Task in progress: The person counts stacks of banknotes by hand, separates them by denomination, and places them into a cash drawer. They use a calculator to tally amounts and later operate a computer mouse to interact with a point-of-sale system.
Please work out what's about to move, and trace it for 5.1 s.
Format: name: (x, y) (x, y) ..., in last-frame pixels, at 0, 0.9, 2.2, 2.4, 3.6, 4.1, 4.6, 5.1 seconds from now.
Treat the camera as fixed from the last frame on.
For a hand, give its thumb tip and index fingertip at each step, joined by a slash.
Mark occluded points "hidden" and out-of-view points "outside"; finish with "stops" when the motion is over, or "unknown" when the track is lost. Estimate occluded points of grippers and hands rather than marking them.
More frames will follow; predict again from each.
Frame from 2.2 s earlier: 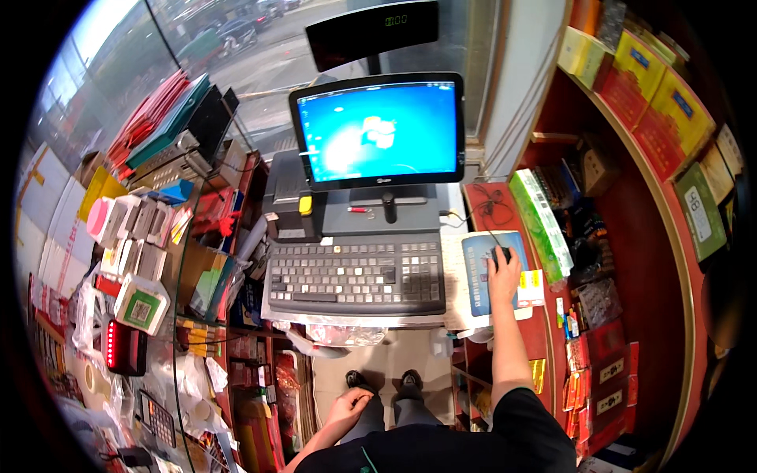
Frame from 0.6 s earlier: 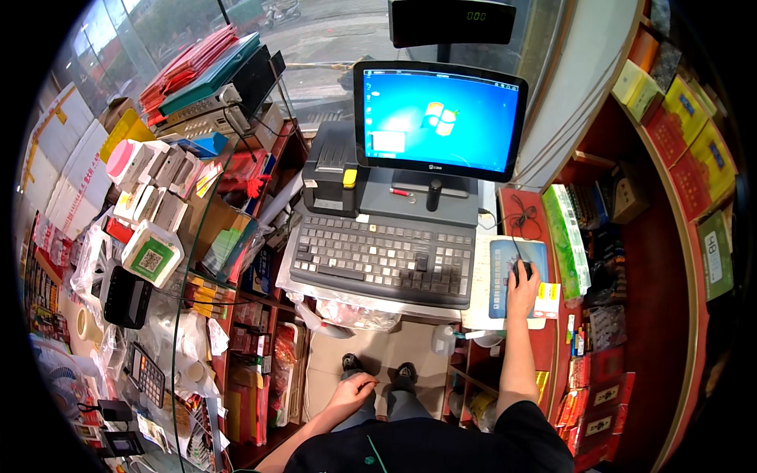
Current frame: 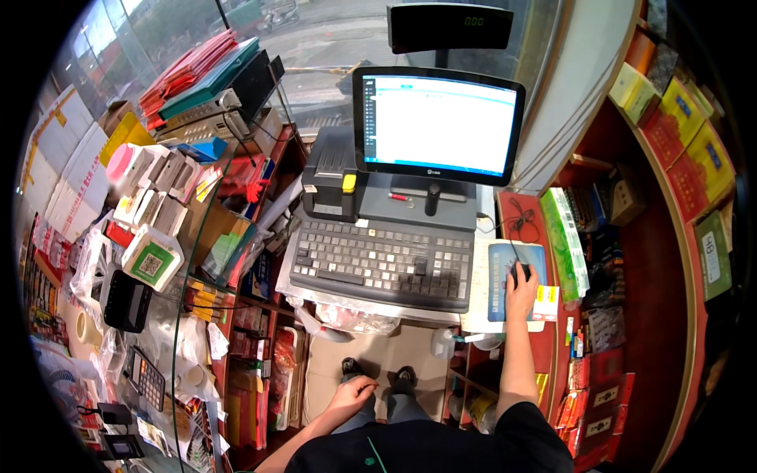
left hand: (373, 388)/(376, 386) (374, 389)/(376, 387) (373, 390)/(375, 388) (372, 390)/(375, 388) (349, 407)/(348, 406) (340, 411)/(342, 412) stops

